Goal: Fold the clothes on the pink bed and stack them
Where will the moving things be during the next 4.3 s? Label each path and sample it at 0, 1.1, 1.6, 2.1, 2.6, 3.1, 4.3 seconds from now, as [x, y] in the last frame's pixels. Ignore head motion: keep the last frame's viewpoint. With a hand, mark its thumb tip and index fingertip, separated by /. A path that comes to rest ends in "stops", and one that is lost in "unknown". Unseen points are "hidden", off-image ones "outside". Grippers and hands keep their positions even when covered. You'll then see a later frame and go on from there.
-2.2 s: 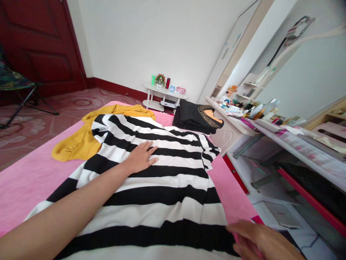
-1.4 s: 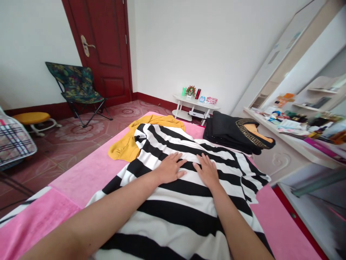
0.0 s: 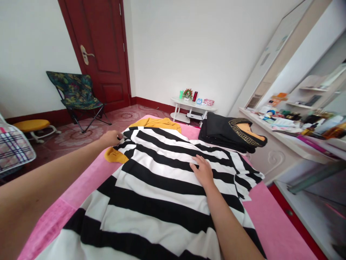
black and white striped shirt: [170, 186] [175, 183] [181, 177] [179, 177] [178, 178] [180, 186] [169, 183]
left hand: [118, 141]/[121, 138] [179, 149]/[177, 142] [179, 149]/[177, 142] [179, 149]/[176, 139] [179, 149]/[175, 141] [180, 149]/[176, 142] [121, 130]/[118, 131]
right hand: [192, 163]/[192, 158] [192, 163]/[192, 157] [206, 145]/[209, 142] [200, 144]/[200, 141] [183, 143]/[185, 139] [201, 157]/[207, 151] [183, 156]/[182, 154]

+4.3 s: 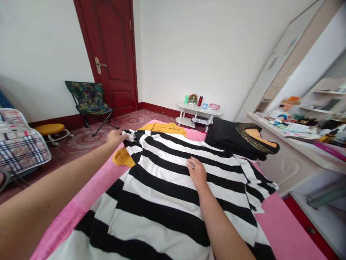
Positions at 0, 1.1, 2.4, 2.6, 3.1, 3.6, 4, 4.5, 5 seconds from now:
black and white striped shirt: [176, 189] [183, 203] [186, 208] [190, 214] [203, 201] [206, 189] [204, 189] [204, 184] [201, 194]
right hand: [190, 161]/[189, 159] [172, 181]/[177, 161] [180, 166]/[180, 159] [186, 152]/[187, 145] [193, 160]/[194, 155] [208, 150]/[211, 154] [216, 154]/[220, 157] [187, 143]/[187, 140] [178, 145]/[183, 140]

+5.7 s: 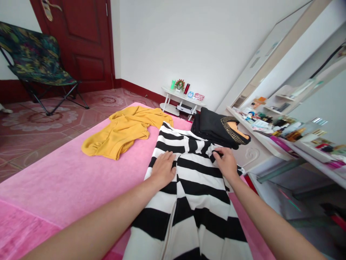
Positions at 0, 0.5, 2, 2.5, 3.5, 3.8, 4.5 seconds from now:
black and white striped shirt: [189, 188] [189, 185] [189, 178] [189, 180] [190, 187] [188, 192] [188, 200]
left hand: [174, 168]/[176, 155] [174, 168]/[178, 158] [177, 154]/[178, 148] [178, 141]/[174, 135] [176, 164]/[174, 152] [176, 164]/[177, 155] [177, 167]/[184, 156]
right hand: [215, 152]/[214, 152] [225, 140]/[227, 143] [171, 182]/[168, 167] [172, 181]/[170, 168] unknown

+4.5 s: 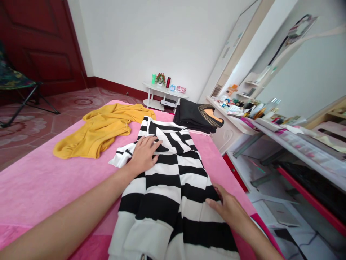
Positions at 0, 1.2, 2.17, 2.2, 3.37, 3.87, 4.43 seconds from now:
black and white striped shirt: [170, 179] [159, 170] [157, 175] [158, 176] [155, 161] [156, 160] [161, 161]
left hand: [158, 153]/[163, 142] [111, 118]/[115, 119] [162, 146]/[162, 137] [161, 146]/[161, 137] [147, 139]/[154, 134] [97, 126]/[95, 124] [135, 164]/[139, 174]
right hand: [209, 197]/[210, 183] [188, 221]/[176, 218] [162, 139]/[166, 133] [162, 142]/[166, 135] [165, 140]/[165, 135] [165, 140]/[165, 135] [183, 134]/[176, 132]

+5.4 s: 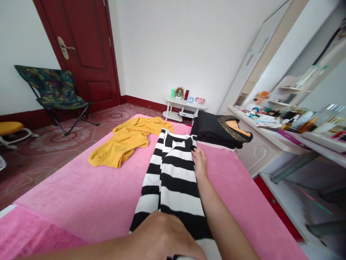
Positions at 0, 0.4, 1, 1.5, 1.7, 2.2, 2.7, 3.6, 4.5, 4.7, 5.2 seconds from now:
black and white striped shirt: [174, 181] [173, 178] [174, 173] [175, 171] [174, 173] [176, 184] [171, 193] [180, 174] [176, 165] stops
left hand: outside outside [194, 181]/[190, 165] [194, 180]/[189, 164] [194, 180]/[189, 164] [195, 190]/[191, 168] [148, 225]/[168, 211] [164, 161]/[166, 171] [174, 141]/[173, 139] [181, 151]/[181, 145] [171, 141]/[164, 135]
right hand: [199, 149]/[197, 147] [193, 155]/[193, 147] [195, 136]/[194, 137] [185, 138]/[186, 132] [190, 140]/[189, 135] [188, 152]/[188, 146] [206, 223]/[188, 207] [203, 169]/[196, 164] [187, 138]/[191, 137] [180, 142]/[182, 140] [189, 144]/[197, 141]

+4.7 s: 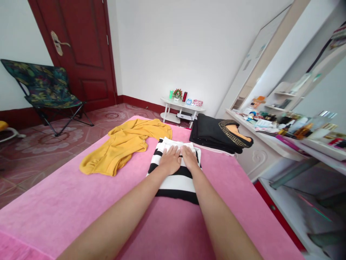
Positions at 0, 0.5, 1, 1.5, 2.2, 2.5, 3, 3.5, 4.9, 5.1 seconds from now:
black and white striped shirt: [176, 172] [177, 171] [177, 170] [180, 151] [173, 167] [173, 168] [174, 167] stops
left hand: [182, 156]/[182, 149] [171, 144]/[164, 138] [170, 145]/[162, 136] [161, 159]/[166, 153] [178, 155]/[178, 146] [176, 157]/[177, 148] stops
right hand: [181, 146]/[182, 144] [189, 148]/[197, 144] [188, 149]/[192, 150] [205, 174]/[200, 158] [184, 155]/[184, 146] [182, 159]/[184, 150] [174, 169]/[171, 166] [175, 184]/[171, 182] [157, 195]/[159, 191] [160, 188]/[157, 193]

